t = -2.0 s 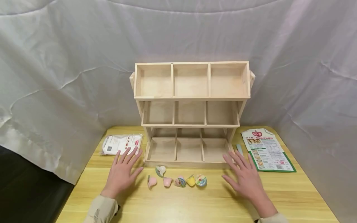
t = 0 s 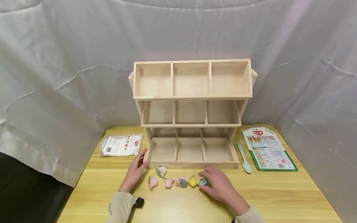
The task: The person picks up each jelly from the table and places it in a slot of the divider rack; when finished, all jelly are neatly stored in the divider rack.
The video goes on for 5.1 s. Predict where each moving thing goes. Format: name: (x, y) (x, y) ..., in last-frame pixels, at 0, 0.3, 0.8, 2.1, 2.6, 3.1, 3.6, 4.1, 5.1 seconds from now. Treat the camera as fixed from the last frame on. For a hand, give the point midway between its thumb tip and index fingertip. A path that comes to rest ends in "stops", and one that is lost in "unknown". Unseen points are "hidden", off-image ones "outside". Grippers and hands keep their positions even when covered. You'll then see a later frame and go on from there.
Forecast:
yellow jelly cup: (202, 181) (203, 182) (202, 180) (175, 152) (167, 147) (163, 146) (161, 147) (159, 149) (158, 149)
right hand: (200, 181) (200, 181) (200, 179) (174, 152) (166, 147) (161, 146) (158, 147) (158, 149) (166, 150)

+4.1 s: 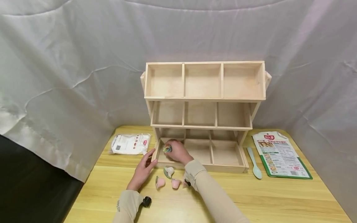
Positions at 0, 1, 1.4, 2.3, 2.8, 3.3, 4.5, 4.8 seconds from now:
yellow jelly cup: (199, 183) (199, 183) (199, 183) (199, 183) (199, 182) (199, 182) (203, 178) (205, 172)
right hand: (166, 149) (174, 150) (185, 161) (198, 178) (197, 181) (197, 181) (201, 178) (203, 171)

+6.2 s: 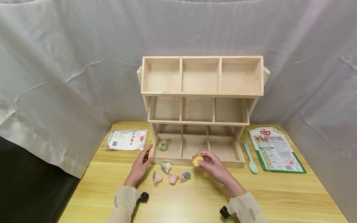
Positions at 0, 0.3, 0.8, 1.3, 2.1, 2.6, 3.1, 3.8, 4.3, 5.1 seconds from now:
yellow jelly cup: (197, 161) (196, 158) (184, 154) (180, 150) (175, 149) (174, 149) (173, 150) stops
right hand: (198, 158) (197, 153) (183, 150) (177, 148) (171, 148) (170, 150) (169, 151) (169, 151) (171, 147) (182, 164)

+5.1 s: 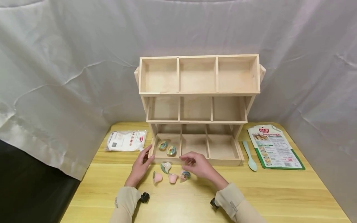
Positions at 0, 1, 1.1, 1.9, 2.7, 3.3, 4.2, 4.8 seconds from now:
pink jelly cup: (185, 176) (185, 174) (185, 174) (184, 171) (182, 162) stops
right hand: (182, 163) (181, 175) (181, 175) (180, 172) (178, 163) stops

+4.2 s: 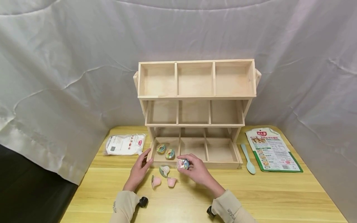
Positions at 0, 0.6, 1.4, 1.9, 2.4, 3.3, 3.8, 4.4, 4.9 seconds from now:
pink jelly cup: (183, 165) (183, 165) (184, 166) (186, 162) (188, 159) (188, 149) stops
right hand: (179, 163) (179, 165) (180, 166) (183, 161) (184, 158) (185, 148) stops

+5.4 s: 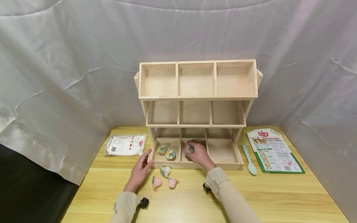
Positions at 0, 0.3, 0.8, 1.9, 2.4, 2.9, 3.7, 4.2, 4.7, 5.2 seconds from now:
right hand: (186, 148) (186, 148) (187, 146) (171, 161) (170, 172) (170, 179) (169, 181) stops

